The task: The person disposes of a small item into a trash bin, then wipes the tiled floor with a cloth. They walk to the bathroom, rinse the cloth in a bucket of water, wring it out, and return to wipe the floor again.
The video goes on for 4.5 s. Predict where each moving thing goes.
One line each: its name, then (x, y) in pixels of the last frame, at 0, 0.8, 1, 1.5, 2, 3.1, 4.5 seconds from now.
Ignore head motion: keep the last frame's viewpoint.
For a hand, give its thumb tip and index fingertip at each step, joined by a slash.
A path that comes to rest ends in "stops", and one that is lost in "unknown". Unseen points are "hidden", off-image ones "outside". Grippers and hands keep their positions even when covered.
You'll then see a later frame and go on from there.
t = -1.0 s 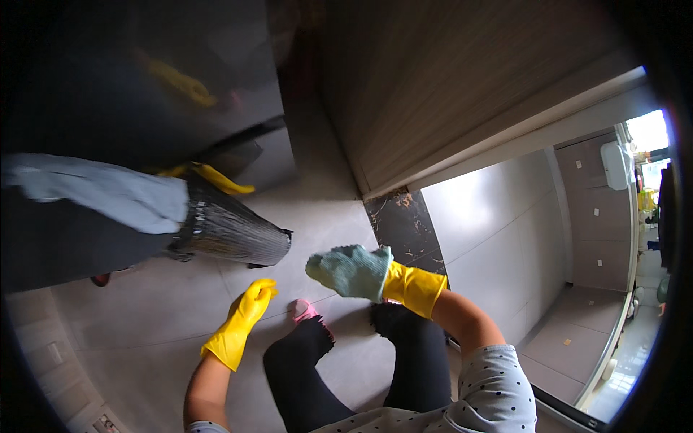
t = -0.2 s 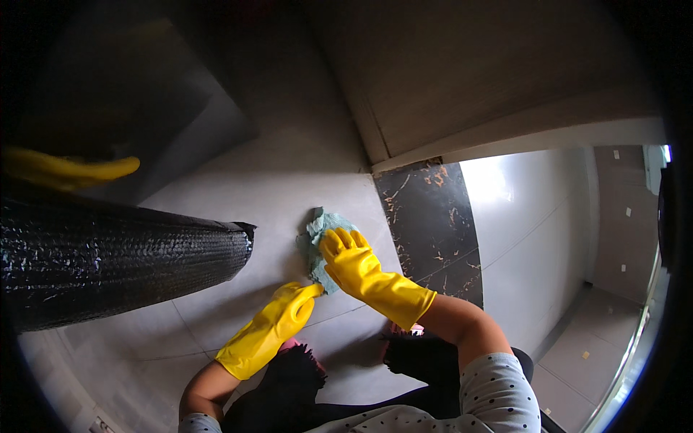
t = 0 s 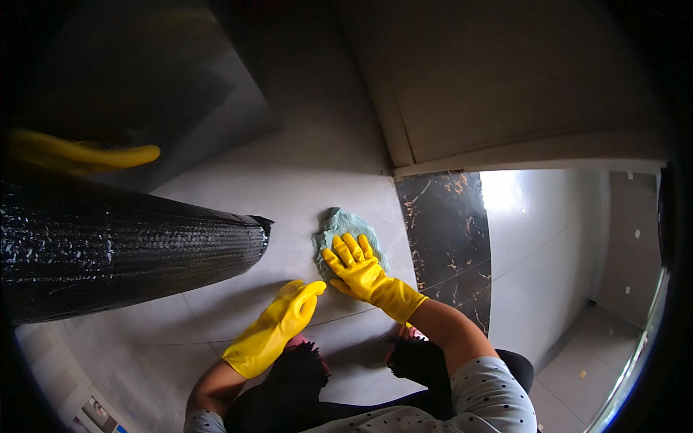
light teal cleaning cloth: (344, 238) (314, 128) (333, 165) (324, 152) (300, 183) (307, 180) (315, 134)
left hand: (313, 299)/(320, 288) (291, 306)/(294, 293) (296, 290)/(297, 275) (306, 262)/(306, 235) (311, 276)/(301, 214) unknown
right hand: (335, 280)/(326, 252) (313, 153)/(310, 130) (320, 196)/(318, 166) (317, 185)/(304, 164) (311, 214)/(291, 198) (298, 196)/(289, 184) (311, 154)/(304, 133)

